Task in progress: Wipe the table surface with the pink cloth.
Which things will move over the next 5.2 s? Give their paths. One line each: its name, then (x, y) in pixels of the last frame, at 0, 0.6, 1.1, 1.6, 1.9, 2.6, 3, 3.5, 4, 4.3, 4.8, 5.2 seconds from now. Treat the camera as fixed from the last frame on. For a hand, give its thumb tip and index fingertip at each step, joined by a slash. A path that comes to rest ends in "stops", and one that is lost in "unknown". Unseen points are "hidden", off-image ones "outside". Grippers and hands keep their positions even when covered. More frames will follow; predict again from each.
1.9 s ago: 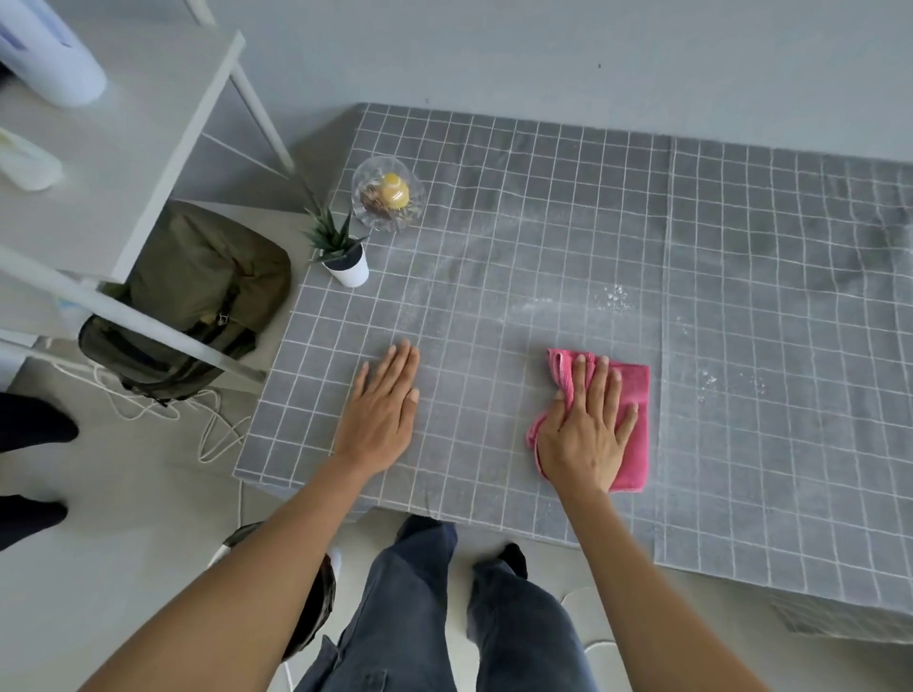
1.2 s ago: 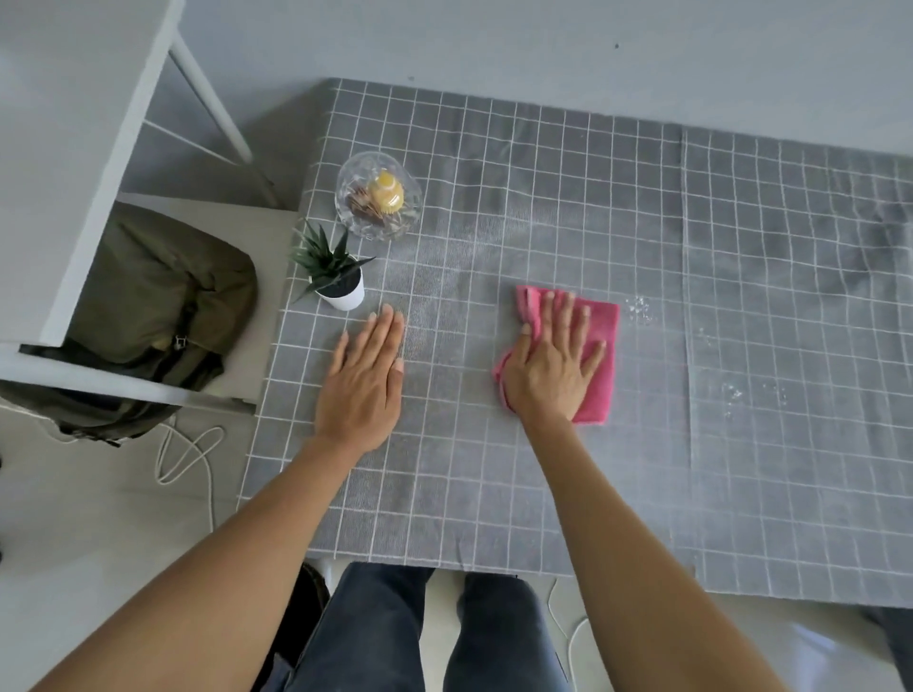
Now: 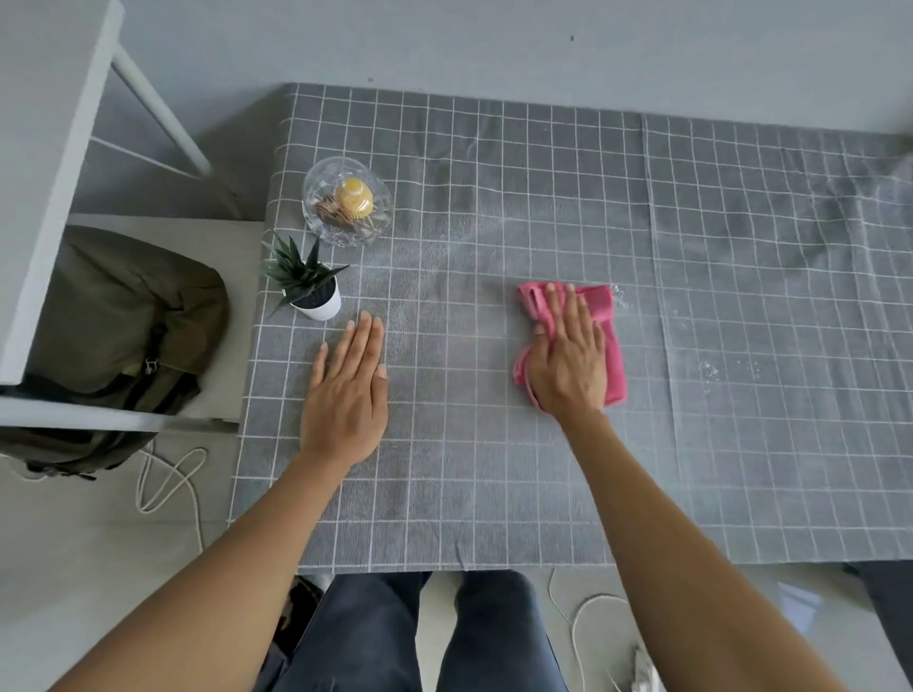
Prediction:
pink cloth: (571, 345) (527, 352) (525, 353) (455, 348) (476, 348) (426, 366) (465, 367) (485, 366) (505, 353) (546, 326) (455, 303) (474, 284)
left hand: (377, 366)/(373, 323) (377, 367)/(372, 323) (331, 374)/(326, 329) (331, 375)/(326, 329) (329, 374)/(324, 329) (332, 375)/(326, 331) (328, 374)/(323, 329) (329, 374)/(323, 329) (403, 337)/(396, 297) (385, 304)/(375, 265) stops
right hand: (542, 324)/(555, 285) (496, 335)/(503, 294) (493, 325)/(515, 289) (421, 329)/(432, 288) (442, 323)/(463, 286) (387, 349)/(399, 306) (433, 349)/(446, 308) (455, 349)/(465, 307) (471, 333)/(483, 293) (518, 304)/(533, 266) (415, 298)/(412, 258) (438, 272)/(444, 232)

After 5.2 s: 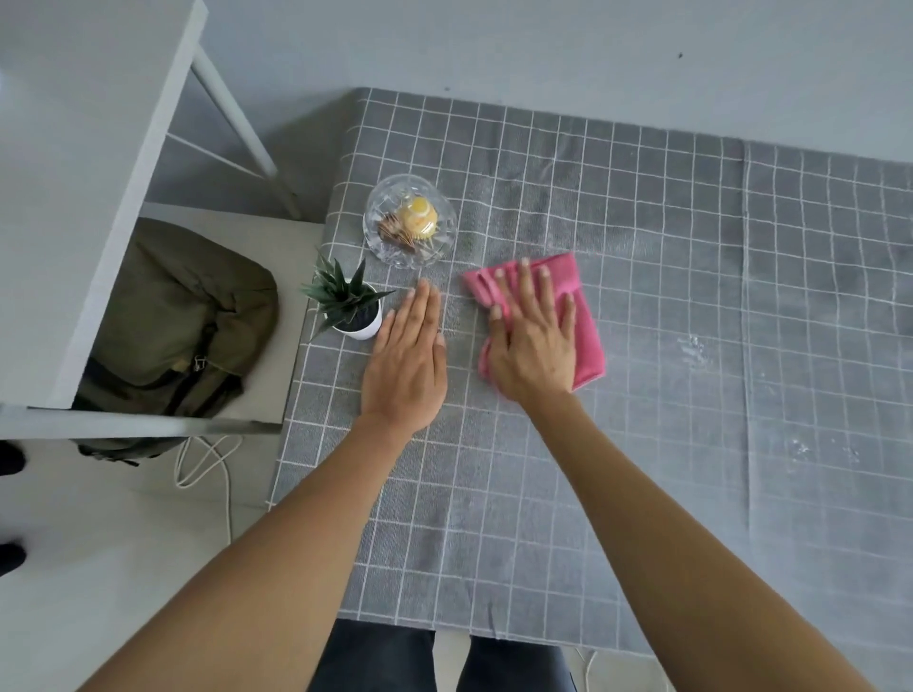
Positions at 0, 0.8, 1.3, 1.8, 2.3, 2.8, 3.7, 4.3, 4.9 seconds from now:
pink cloth: (536, 322) (575, 348) (617, 358) (703, 397) (696, 380) (675, 384) (620, 366) (647, 343) (648, 319)
left hand: (435, 334)/(429, 289) (436, 335)/(430, 290) (503, 323)/(497, 278) (528, 322)/(525, 276) (524, 321)/(525, 277) (524, 322)/(525, 276) (524, 321)/(523, 275) (527, 322)/(524, 277) (495, 286)/(488, 246)
right hand: (499, 306)/(510, 263) (539, 337)/(544, 292) (575, 341)/(615, 296) (680, 373)/(721, 340) (675, 354)/(699, 316) (658, 361)/(682, 322) (603, 346)/(631, 306) (628, 317)/(659, 282) (625, 297)/(647, 259)

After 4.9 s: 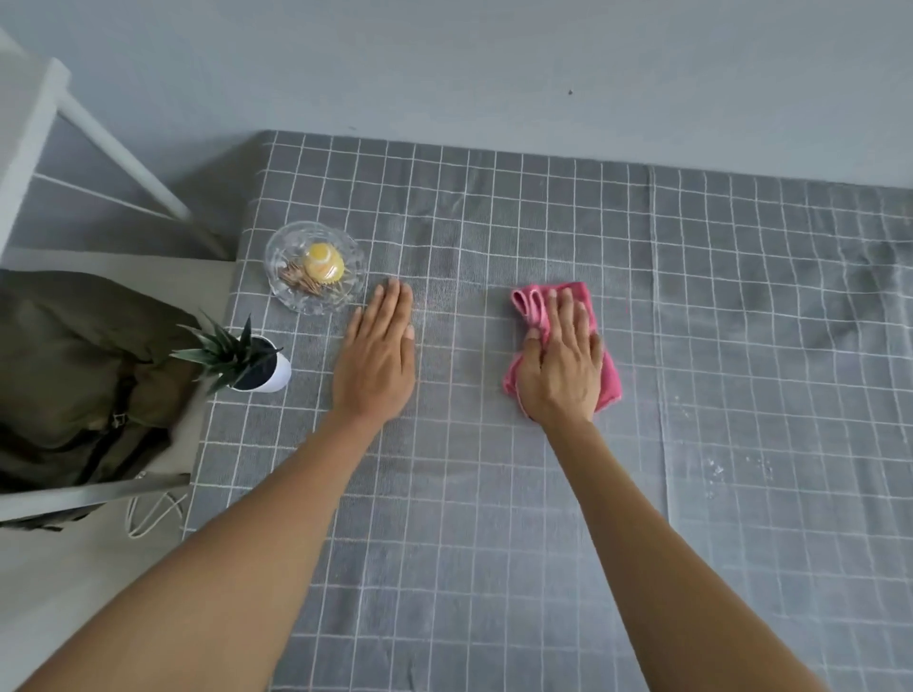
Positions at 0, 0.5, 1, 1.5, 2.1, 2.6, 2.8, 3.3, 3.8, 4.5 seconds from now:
pink cloth: (562, 348) (530, 309) (559, 313) (568, 313) (578, 319) (689, 349) (656, 359) (629, 440) (620, 467) (645, 514)
left hand: (407, 326)/(400, 285) (405, 328)/(400, 285) (405, 326)/(400, 284) (503, 295)/(504, 259) (505, 297)/(503, 257) (503, 296)/(502, 256) (511, 317)/(507, 274) (505, 387)/(500, 340) (505, 386)/(501, 339) (577, 463)/(556, 409)
right hand: (538, 328)/(558, 288) (506, 293)/(518, 253) (535, 289)/(552, 253) (551, 289)/(566, 253) (565, 293)/(594, 264) (678, 323)/(710, 297) (642, 333)/(673, 304) (608, 423)/(620, 377) (599, 453)/(611, 404) (625, 503)/(624, 450)

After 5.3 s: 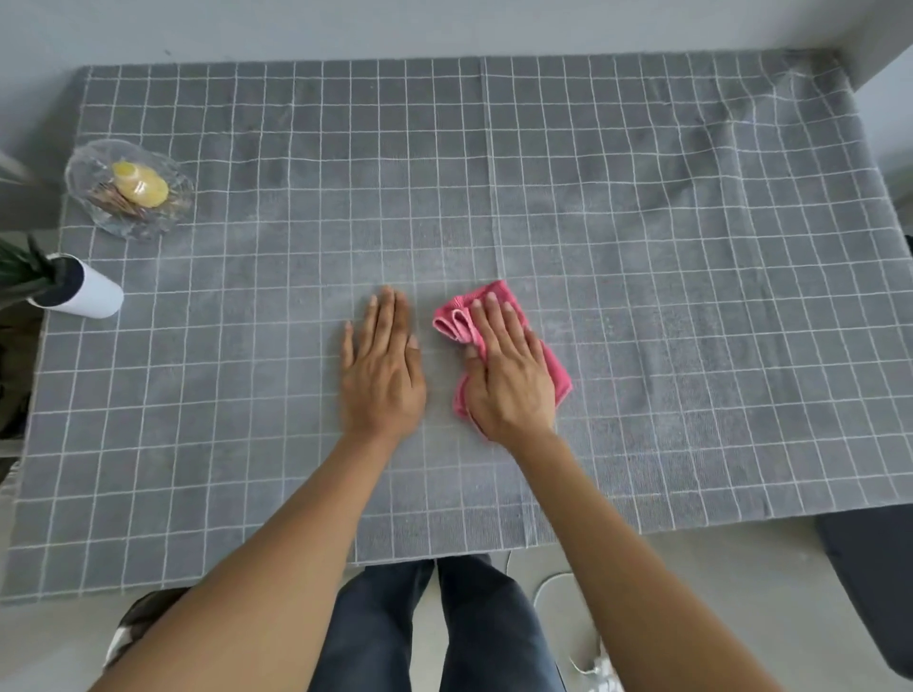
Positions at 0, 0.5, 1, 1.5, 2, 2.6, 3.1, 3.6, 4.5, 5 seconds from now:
pink cloth: (502, 354) (596, 335) (626, 318) (534, 292) (519, 335) (536, 421) (552, 411) (538, 411) (549, 411) (579, 415)
left hand: (407, 341)/(394, 298) (407, 340)/(395, 296) (407, 339)/(395, 295) (405, 340)/(394, 294) (408, 341)/(394, 296) (406, 351)/(395, 306) (373, 412)/(356, 364) (426, 429)/(411, 373) (557, 482)/(534, 409) (526, 450)/(545, 390)
right hand: (474, 344)/(476, 299) (582, 309)/(614, 279) (608, 292)/(628, 258) (512, 275)/(515, 235) (496, 327)/(508, 283) (514, 400)/(540, 357) (528, 387)/(556, 347) (538, 431)/(565, 379) (600, 448)/(592, 389) (647, 472)/(639, 415)

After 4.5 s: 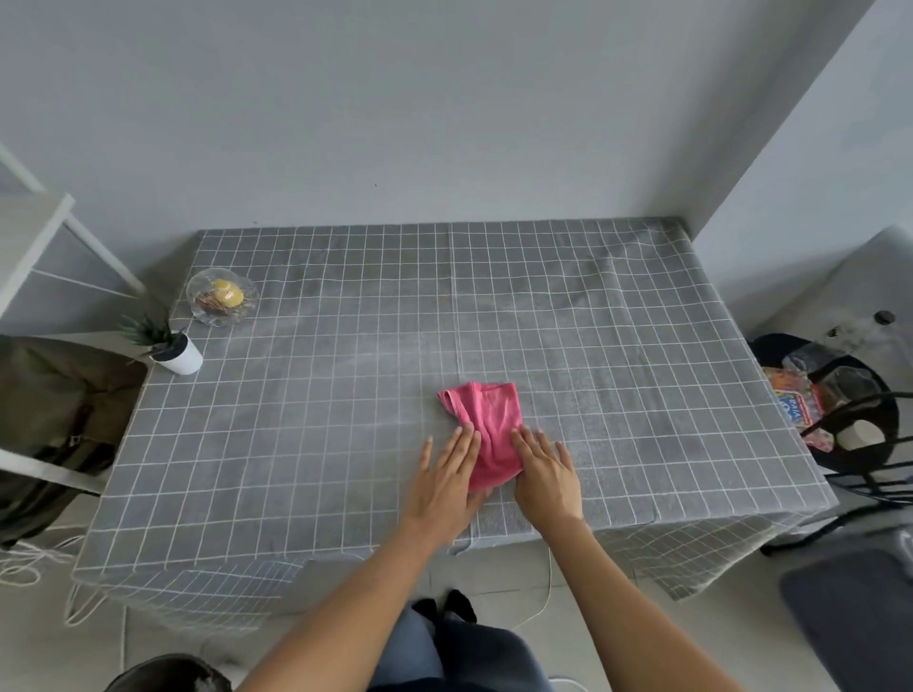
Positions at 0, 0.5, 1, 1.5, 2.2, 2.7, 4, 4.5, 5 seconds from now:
pink cloth: (486, 432) (506, 433) (588, 417) (681, 404) (704, 449) (691, 451) (690, 438) (677, 422) (677, 422)
left hand: (491, 481)/(473, 427) (470, 460)/(483, 417) (558, 398)/(570, 358) (648, 399)/(653, 354) (674, 442)/(659, 408) (656, 416)/(635, 396) (673, 428)/(652, 395) (582, 405)/(557, 373) (385, 455)/(365, 422)
right hand: (526, 463)/(518, 419) (554, 472)/(547, 433) (640, 433)/(631, 400) (729, 416)/(716, 379) (739, 436)/(719, 401) (705, 409)/(693, 401) (695, 419)/(688, 388) (639, 393)/(637, 368) (459, 423)/(463, 392)

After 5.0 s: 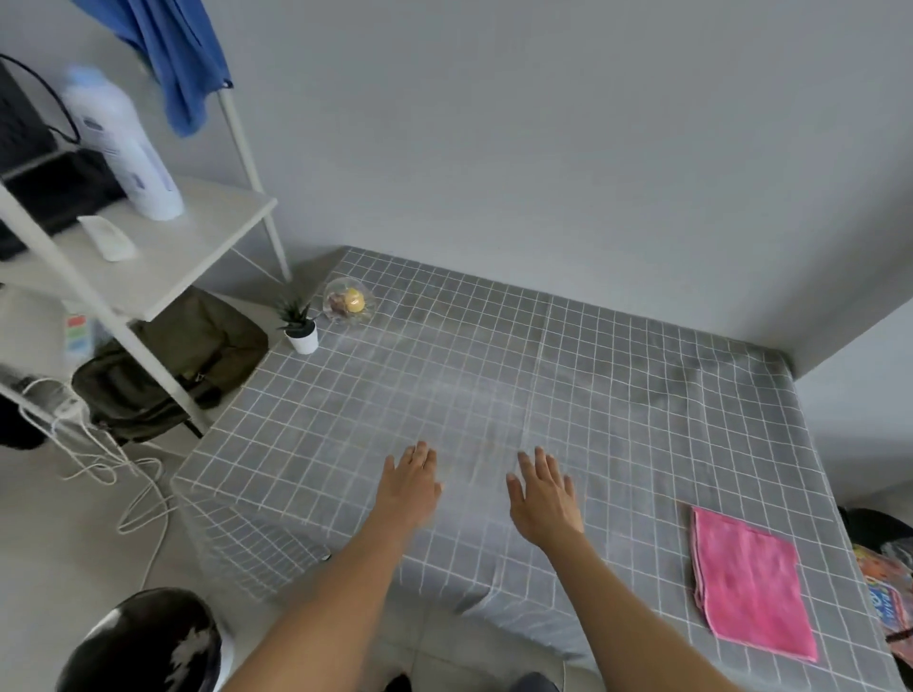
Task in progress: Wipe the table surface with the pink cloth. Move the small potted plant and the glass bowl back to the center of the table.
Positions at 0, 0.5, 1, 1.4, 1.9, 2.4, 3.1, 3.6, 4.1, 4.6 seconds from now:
small plant in white pot: (300, 330) (300, 330) (300, 330) (300, 330) (300, 330) (301, 336) (352, 319) (461, 345) (504, 357) (507, 361)
glass bowl with yellow item: (347, 301) (347, 301) (347, 301) (347, 301) (347, 301) (345, 298) (420, 331) (542, 375) (562, 383) (564, 379)
left hand: (438, 477)/(429, 442) (341, 427)/(325, 399) (305, 380)/(285, 359) (300, 355)/(277, 332) (320, 341)/(283, 328) (315, 337)/(303, 333) (358, 334)/(334, 295) (461, 361)/(446, 320) (506, 376)/(492, 333) (518, 369)/(495, 350)
right hand: (512, 472)/(523, 447) (428, 400)/(438, 378) (389, 340)/(398, 319) (378, 322)/(389, 298) (332, 321)/(358, 274) (324, 318)/(360, 278) (395, 349)/(439, 311) (513, 389)/(567, 357) (536, 392)/(588, 367) (536, 391)/(594, 363)

